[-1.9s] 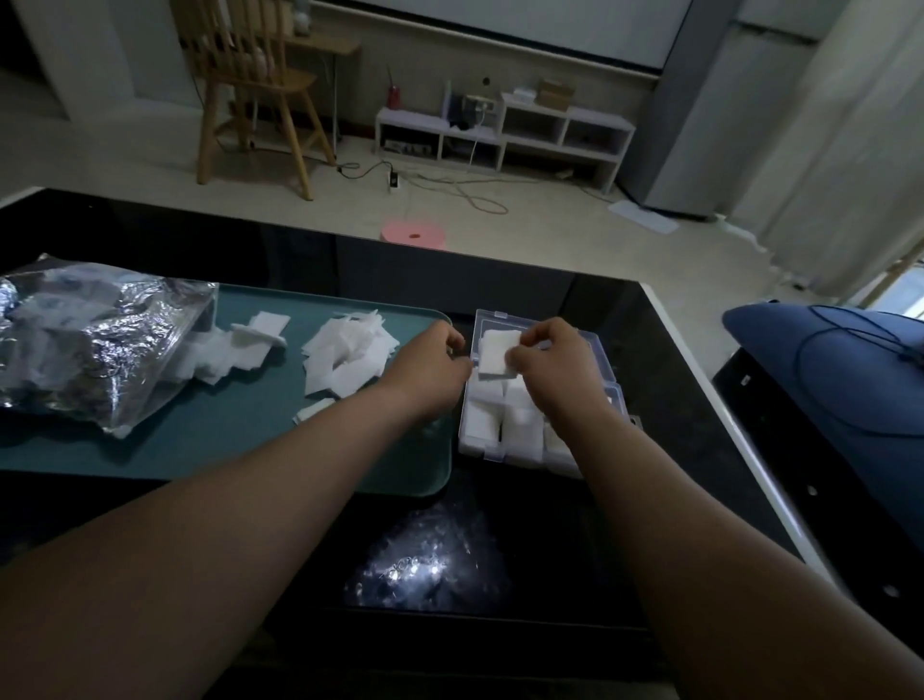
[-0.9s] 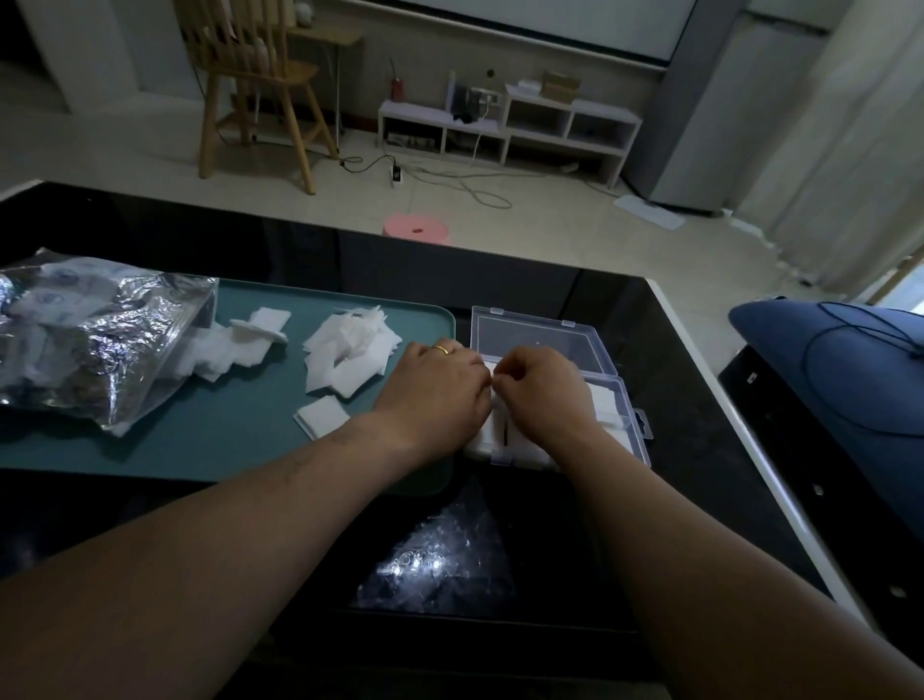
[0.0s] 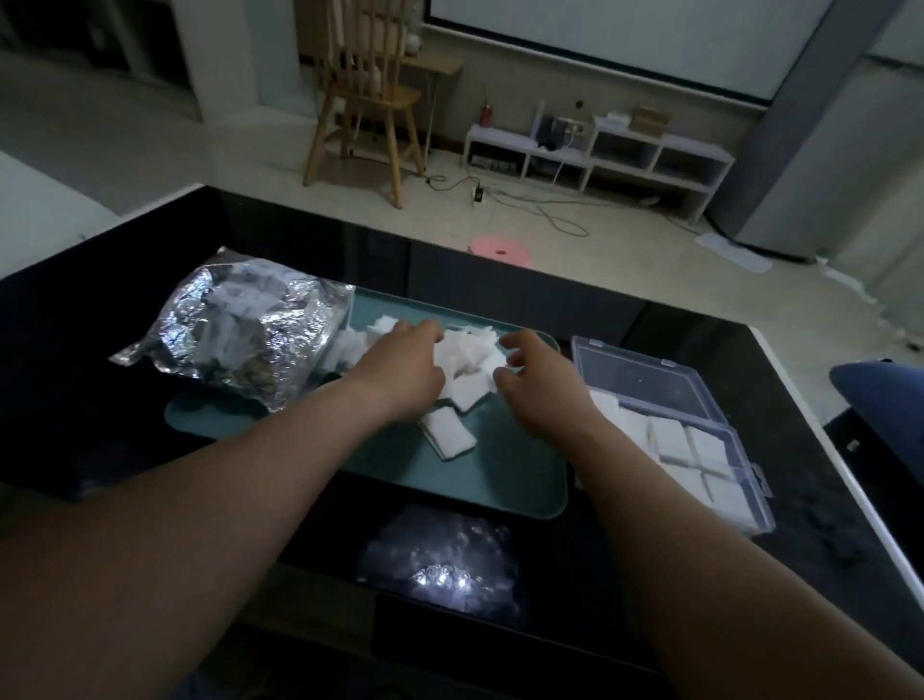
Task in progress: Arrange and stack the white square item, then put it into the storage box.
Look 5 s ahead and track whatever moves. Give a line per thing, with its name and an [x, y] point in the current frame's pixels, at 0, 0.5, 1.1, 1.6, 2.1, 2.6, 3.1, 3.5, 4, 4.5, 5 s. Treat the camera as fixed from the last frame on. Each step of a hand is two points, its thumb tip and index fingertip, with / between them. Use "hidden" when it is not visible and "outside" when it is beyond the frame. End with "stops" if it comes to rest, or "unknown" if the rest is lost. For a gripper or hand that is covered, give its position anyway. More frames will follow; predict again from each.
bunch of white square pads: [468, 351] [471, 359] [488, 368] [522, 340] [488, 366] [509, 356] [485, 364] [463, 371] [399, 353] [403, 372] [453, 378]
small stack of white square pads: [448, 432] [448, 432] [448, 432] [448, 432] [448, 432] [448, 432] [448, 432] [448, 432] [448, 432] [440, 431] [454, 387]
left hand: [435, 365]/[437, 331] [448, 391]/[460, 359] [455, 354]/[442, 378] [447, 361]/[457, 363] [490, 363]/[498, 356] [458, 358]/[475, 351] [482, 335]/[492, 352] [471, 331]/[497, 351] [413, 315]/[412, 322] [425, 332]/[425, 332] [494, 343]/[472, 351]
right hand: [502, 367]/[502, 338] [478, 370]/[480, 381] [507, 389]/[519, 360] [534, 361]/[526, 358] [492, 377]/[481, 384] [518, 353]/[513, 373] [465, 360]/[463, 369] [431, 399]/[464, 368] [452, 423]/[480, 441] [436, 429]/[464, 430] [468, 371]/[483, 375]

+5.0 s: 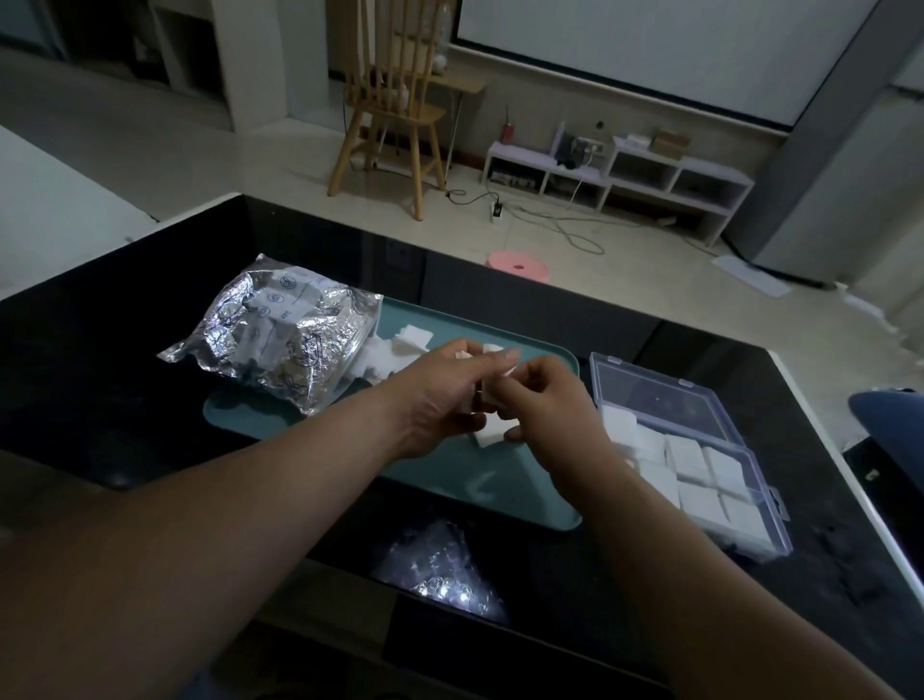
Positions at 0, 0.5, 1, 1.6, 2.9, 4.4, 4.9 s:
bunch of white square pads: [478, 387] [484, 392] [534, 414] [588, 406] [670, 438] [656, 431] [656, 431]
small stack of white square pads: [481, 395] [485, 392] [529, 414] [572, 404] [655, 437] hidden hidden
bunch of white square pads: [513, 383] [513, 383] [513, 383] [513, 383] [513, 383] [521, 386] [526, 345]
left hand: [520, 355]/[498, 362] [523, 342]/[524, 379] [551, 366]/[577, 392] [576, 353]/[615, 393] [643, 437]/[645, 425] [524, 404]/[511, 383] [518, 352]/[506, 329]
right hand: [493, 381]/[507, 385] [472, 421]/[503, 389] [520, 441]/[555, 419] [571, 415]/[584, 412] [670, 439]/[669, 438] [542, 375]/[529, 371] [555, 363]/[548, 337]

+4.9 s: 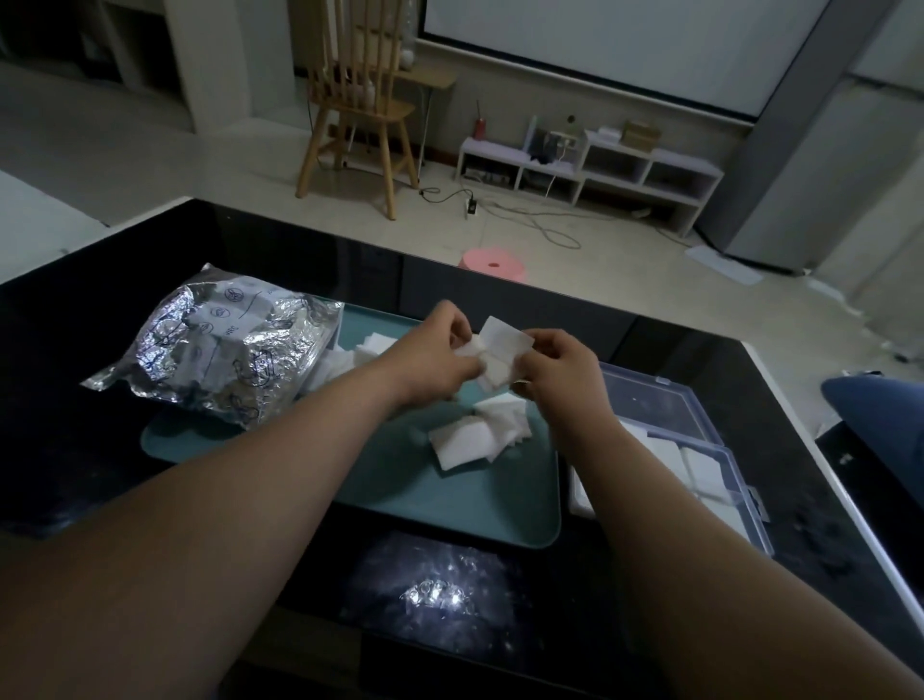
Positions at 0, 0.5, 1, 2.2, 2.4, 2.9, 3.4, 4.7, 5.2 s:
bunch of white square pads: [494, 352] [469, 361] [462, 406] [456, 390] [452, 404] [456, 393] [463, 387] [539, 397] [622, 408]
left hand: [485, 361]/[472, 336] [455, 322]/[483, 332] [475, 347]/[486, 387] [471, 336]/[495, 369] [479, 342]/[496, 382] [476, 339]/[511, 371] [472, 340]/[506, 369] [530, 363]/[563, 371] [606, 388]/[626, 400]
right hand: [525, 370]/[517, 343] [512, 375]/[496, 360] [496, 392]/[485, 388] [480, 353]/[484, 352] [435, 431]/[467, 397] [451, 422]/[478, 391] [450, 420]/[481, 387] [536, 409]/[551, 423] [639, 418]/[618, 420]

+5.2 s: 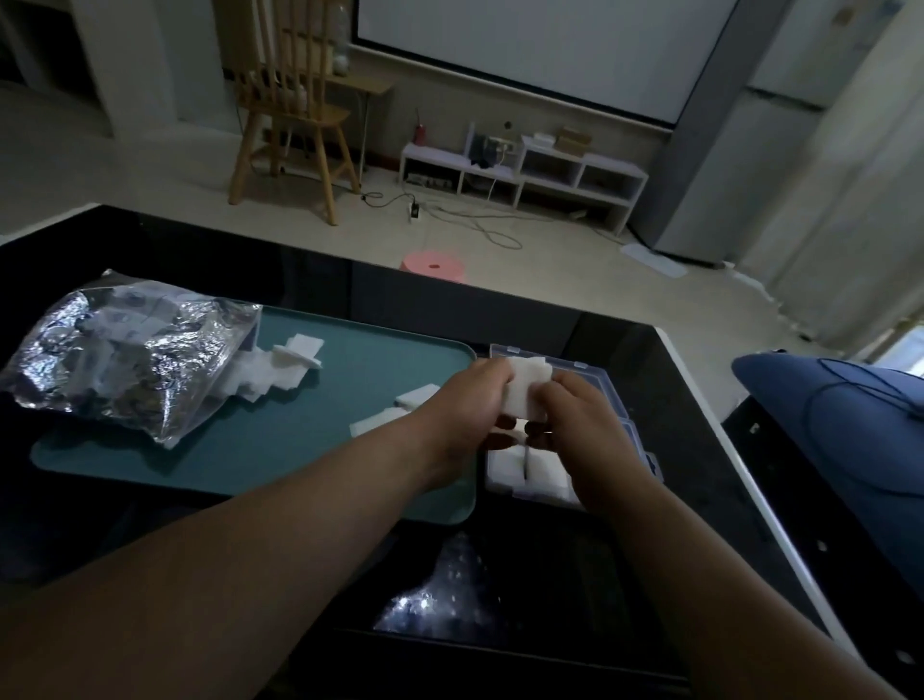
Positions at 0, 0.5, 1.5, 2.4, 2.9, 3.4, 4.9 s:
bunch of white square pads: [525, 387] [554, 373] [580, 425] stops
bunch of white square pads: [377, 423] [377, 423] [377, 423] [377, 423] [377, 423] [402, 421] [391, 351]
left hand: [506, 369]/[529, 380] [549, 376]/[555, 382] [562, 430]/[564, 411] [572, 439]/[572, 437] [392, 368]/[383, 368] [399, 467]/[394, 403] [385, 356]/[400, 346]
right hand: [538, 395]/[521, 398] [562, 398]/[547, 400] [589, 420]/[597, 422] [577, 421]/[577, 419] [484, 370]/[474, 367] [435, 395]/[417, 394] [422, 366]/[416, 370]

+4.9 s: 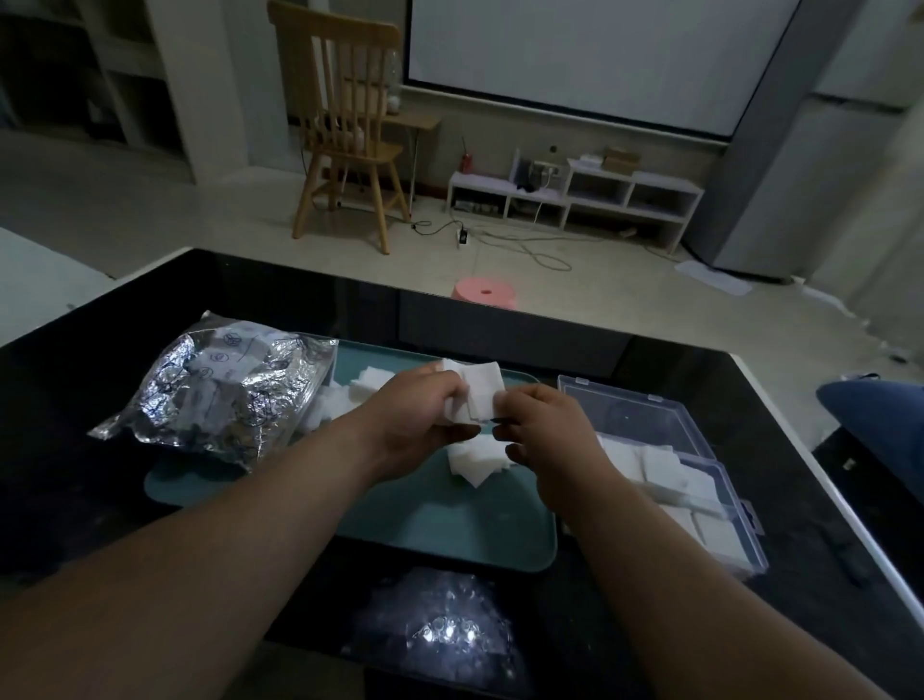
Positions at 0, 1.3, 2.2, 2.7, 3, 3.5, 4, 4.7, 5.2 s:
bunch of white square pads: [474, 391] [459, 415] [481, 428] [478, 436] [475, 425] [494, 422] [570, 441] [633, 464] [663, 455]
left hand: [463, 393]/[477, 383] [482, 383]/[498, 384] [492, 381]/[531, 402] [508, 395]/[527, 400] [507, 391]/[507, 395] [500, 404]/[499, 399] [590, 407]/[610, 408] [642, 400]/[687, 451] [653, 447]/[689, 463]
right hand: [500, 404]/[492, 407] [472, 415]/[491, 401] [468, 457]/[497, 427] [467, 462]/[487, 412] [490, 431]/[499, 432] [527, 410]/[529, 430] [587, 427]/[597, 445] [612, 497]/[639, 464] [638, 472]/[659, 457]

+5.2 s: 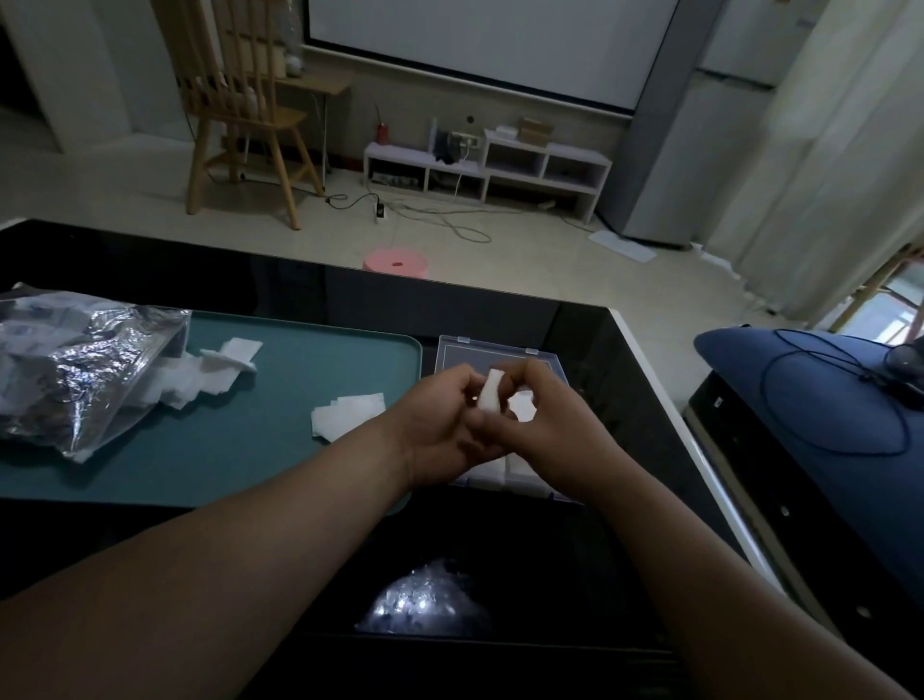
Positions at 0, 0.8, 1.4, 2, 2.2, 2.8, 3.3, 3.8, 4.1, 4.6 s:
bunch of white square pads: [491, 393] [574, 395] [562, 411] [553, 417] stops
bunch of white square pads: [346, 417] [346, 417] [346, 417] [346, 417] [346, 417] [338, 421] [311, 363] [294, 385] [301, 385] [293, 379]
left hand: [493, 388]/[521, 399] [529, 407]/[540, 397] [545, 430]/[553, 415] [457, 389]/[470, 365] [367, 389]/[361, 381] [341, 438]/[348, 396] [318, 368]/[334, 361] [307, 371]/[354, 377] [317, 352]/[365, 374] [316, 348]/[355, 372]
right hand: [470, 411]/[493, 396] [584, 398]/[590, 392] [565, 417]/[570, 403] [498, 375]/[492, 370] [413, 368]/[401, 365] [374, 402]/[363, 395] [384, 383]/[367, 374] [345, 351]/[343, 360] [351, 350]/[347, 355] [346, 336]/[343, 340]

